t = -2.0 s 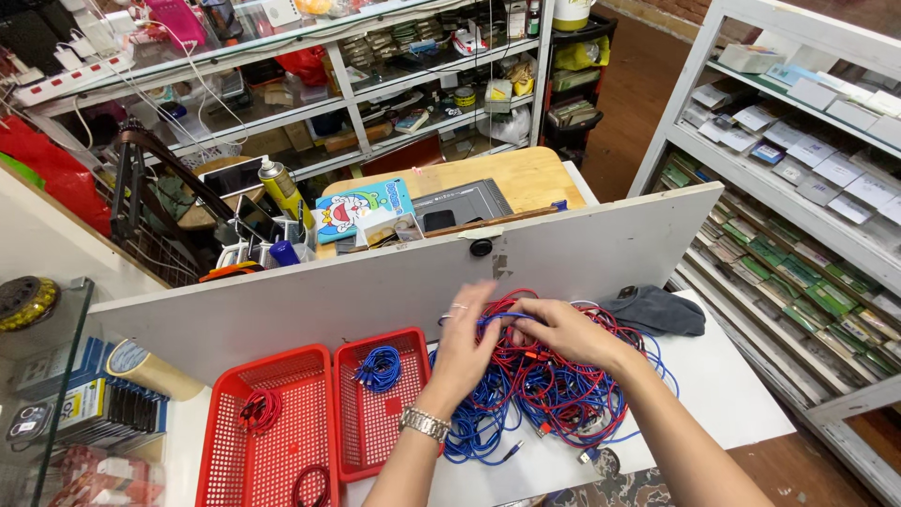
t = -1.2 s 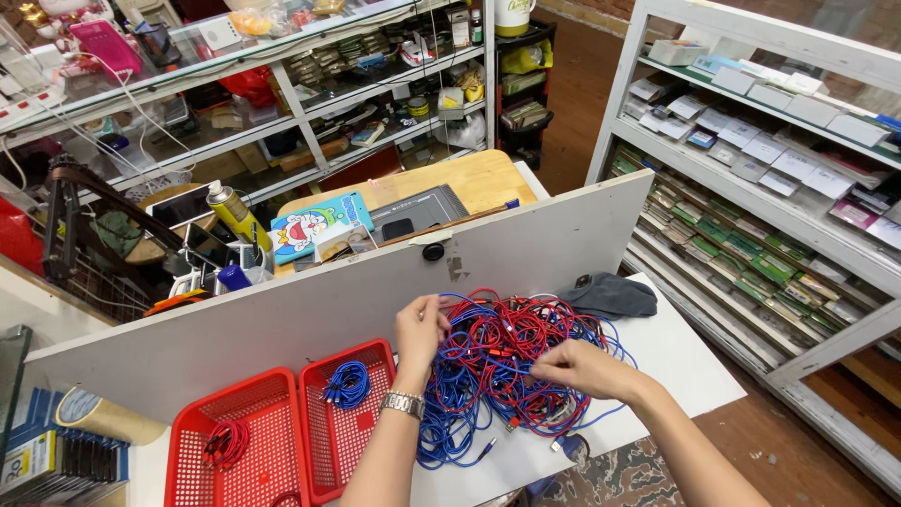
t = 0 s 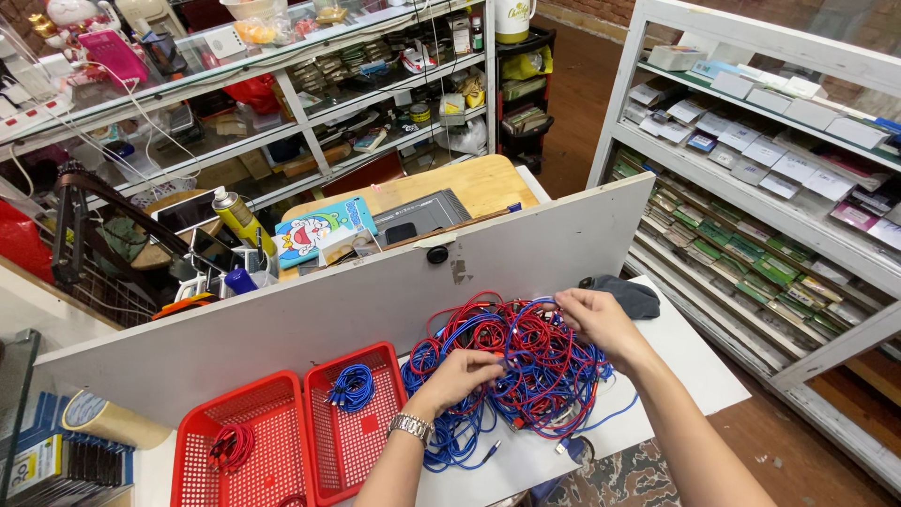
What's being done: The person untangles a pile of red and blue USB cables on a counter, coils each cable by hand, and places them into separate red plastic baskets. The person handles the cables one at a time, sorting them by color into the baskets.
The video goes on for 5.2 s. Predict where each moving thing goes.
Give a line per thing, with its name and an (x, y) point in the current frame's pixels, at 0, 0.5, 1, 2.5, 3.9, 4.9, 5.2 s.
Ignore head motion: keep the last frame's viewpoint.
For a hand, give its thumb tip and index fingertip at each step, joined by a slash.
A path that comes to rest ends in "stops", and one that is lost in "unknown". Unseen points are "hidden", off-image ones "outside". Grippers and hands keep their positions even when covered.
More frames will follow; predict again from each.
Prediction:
blue USB cable: (521, 318) (527, 342) (498, 337) (513, 318) (486, 322) (482, 334) (500, 319)
left hand: (501, 369)/(507, 362) (432, 314)/(438, 311) (486, 330)/(497, 323) (476, 330)/(485, 340) (471, 303)/(499, 317) (480, 328)/(489, 339) (476, 296)/(494, 309)
right hand: (555, 298)/(542, 314) (623, 371)/(622, 382) (521, 349)/(515, 326) (558, 328)/(548, 337) (516, 330)/(510, 339) (518, 350)/(513, 365) (524, 334)/(516, 345)

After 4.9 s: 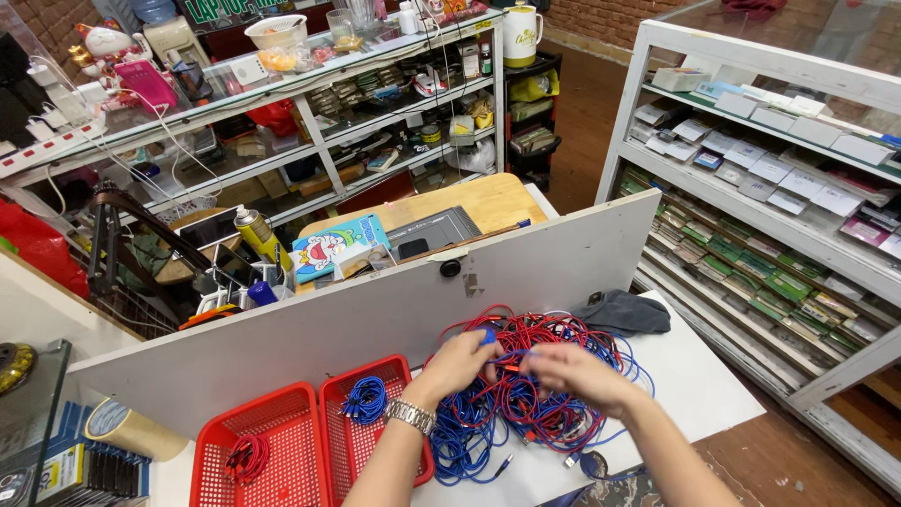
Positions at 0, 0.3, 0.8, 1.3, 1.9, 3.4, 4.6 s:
blue USB cable: (496, 346) (514, 332) (509, 354) (490, 374) (457, 337) (440, 390) (366, 420)
left hand: (494, 340)/(502, 352) (490, 309)/(508, 322) (505, 339)/(510, 365) (491, 360)/(482, 383) (474, 325)/(476, 334) (446, 372)/(440, 364) (374, 419)/(380, 413)
right hand: (532, 363)/(526, 378) (537, 348)/(529, 358) (566, 318)/(558, 328) (526, 371)/(522, 376) (488, 390)/(480, 384) (465, 390)/(465, 392) (395, 416)/(401, 396)

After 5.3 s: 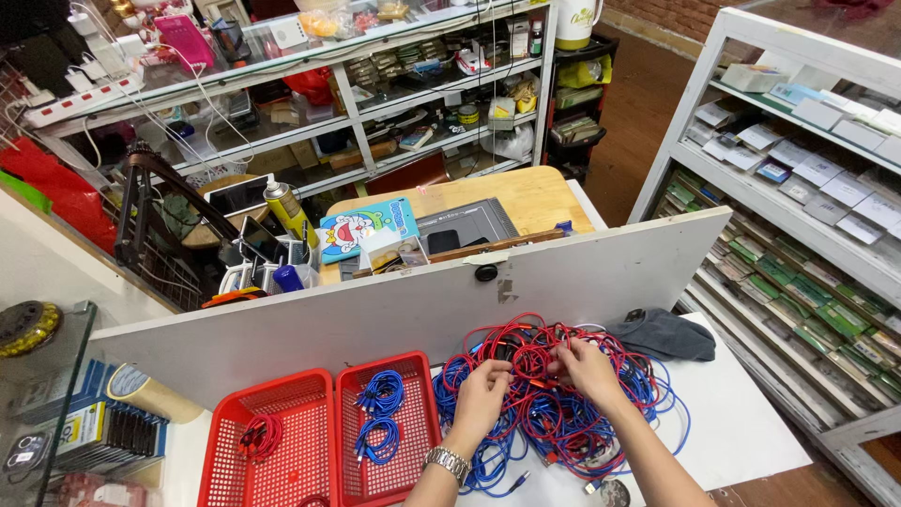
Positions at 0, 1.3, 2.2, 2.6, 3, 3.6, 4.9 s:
red USB cable: (532, 358) (502, 323) (536, 332) (514, 323) (493, 337) (493, 329) (553, 342)
left hand: (508, 373)/(509, 363) (496, 293)/(509, 306) (548, 360)/(542, 359) (477, 324)/(493, 350) (474, 339)/(484, 365) (472, 323)/(488, 343) (525, 356)/(527, 375)
right hand: (559, 345)/(553, 353) (558, 388)/(561, 355) (548, 320)/(528, 315) (571, 357)/(572, 346) (580, 332)/(573, 323) (541, 358)/(541, 357) (592, 329)/(581, 335)

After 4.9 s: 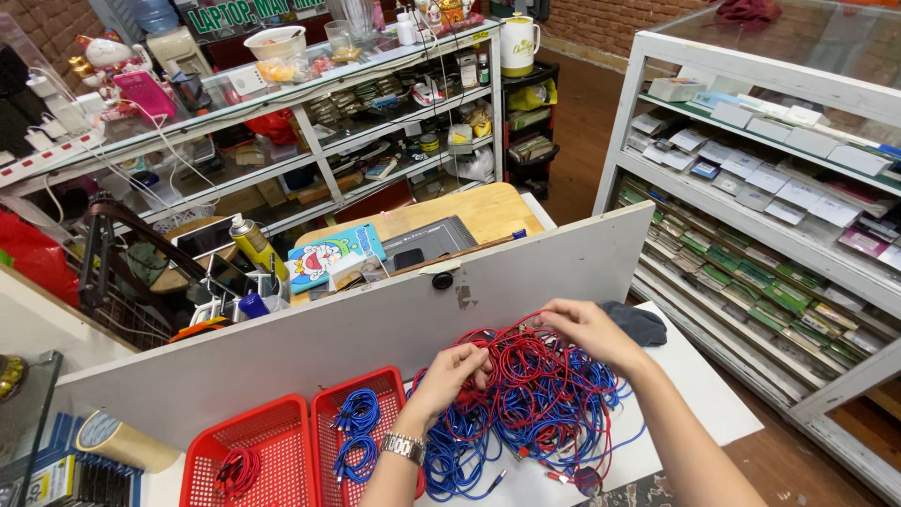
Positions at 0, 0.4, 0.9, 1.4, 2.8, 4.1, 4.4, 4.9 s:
red USB cable: (510, 335) (514, 334) (500, 353) (479, 359) (481, 383) (453, 351) (495, 380) (473, 364)
left hand: (485, 351)/(489, 369) (466, 356)/(472, 381) (479, 347)/(495, 368) (483, 346)/(488, 356) (485, 364)/(483, 380) (474, 335)/(468, 341) (488, 369)/(495, 399) (474, 341)/(485, 347)
right hand: (543, 319)/(536, 326) (603, 289)/(601, 282) (541, 331)/(534, 330) (505, 411)/(495, 420) (510, 400)/(502, 405) (499, 428)/(487, 435) (541, 347)/(537, 352) (481, 400)/(479, 398)

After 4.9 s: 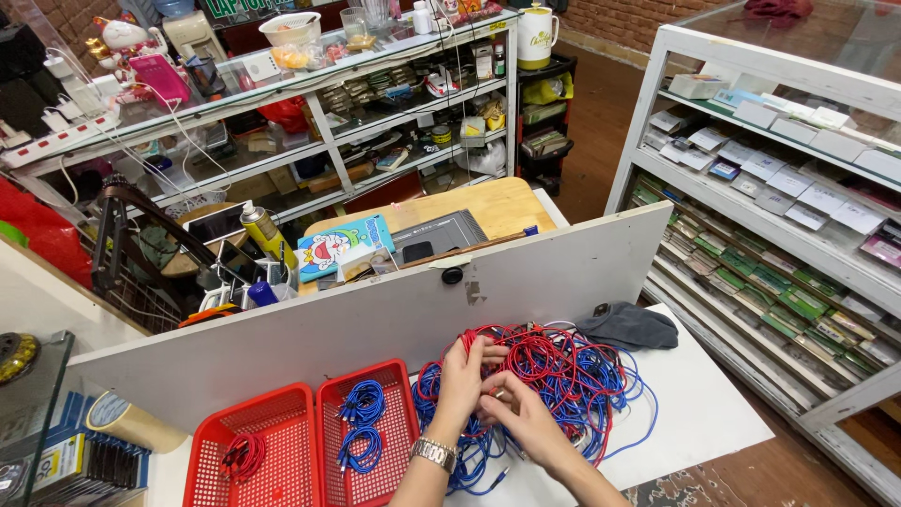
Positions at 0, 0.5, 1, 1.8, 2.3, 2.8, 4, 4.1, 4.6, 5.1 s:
red USB cable: (479, 359) (511, 388) (541, 371) (459, 380) (325, 420) (285, 433) hidden hidden hidden hidden
red USB cable: hidden hidden hidden hidden hidden hidden (483, 360) (492, 350) (532, 338) (535, 338)
left hand: (480, 336)/(492, 342) (526, 364)/(526, 391) (539, 366)/(535, 358) (446, 380)/(443, 372) (314, 430)/(314, 421) (287, 467)/(281, 456) (463, 370)/(462, 363) (470, 363)/(467, 357) (504, 353)/(500, 360) (510, 363)/(508, 351)
right hand: (486, 396)/(484, 393) (511, 383)/(500, 367) (543, 364)/(545, 367) (482, 382)/(480, 377) (356, 413)/(356, 414) (310, 421)/(312, 419) (496, 388)/(502, 381) (500, 364)/(509, 359) (548, 360)/(566, 332) (574, 327)/(582, 322)

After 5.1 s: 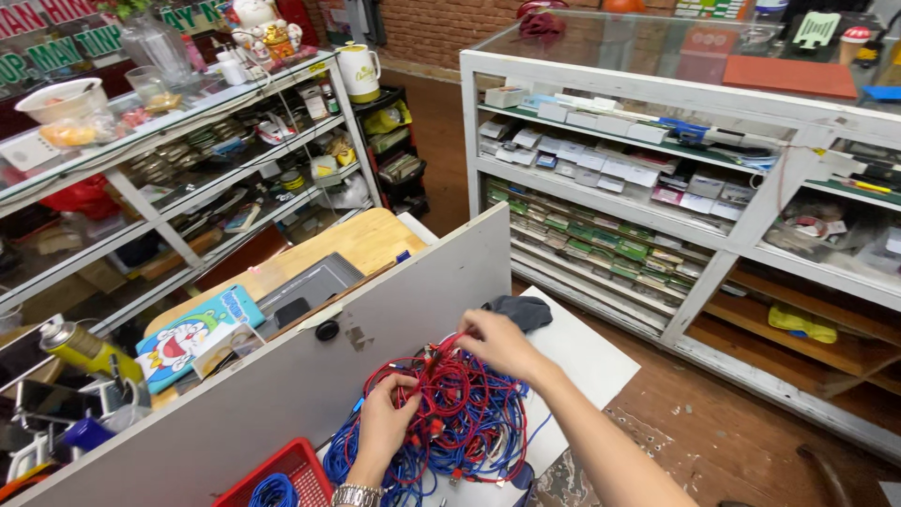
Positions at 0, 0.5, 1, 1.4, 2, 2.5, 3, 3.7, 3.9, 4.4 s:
red USB cable: (429, 363) (418, 369) (394, 361) (382, 393) (370, 357) (374, 349) (402, 372) (420, 391) (427, 374) (420, 360)
left hand: (415, 396)/(409, 384) (419, 393)/(387, 347) (356, 370)/(377, 366) (404, 395)/(413, 410) (342, 385)/(351, 384) (390, 374)/(406, 379) (410, 392)/(417, 386) (416, 385)/(426, 390) (349, 374)/(367, 378) (296, 387)/(317, 379)
right hand: (459, 341)/(465, 334) (435, 369)/(436, 374) (449, 353)/(451, 347) (378, 385)/(371, 370) (447, 292)/(444, 307) (445, 382)/(436, 358) (432, 362)/(431, 380) (439, 401)/(443, 416) (509, 392)/(514, 391) (535, 327)/(529, 338)

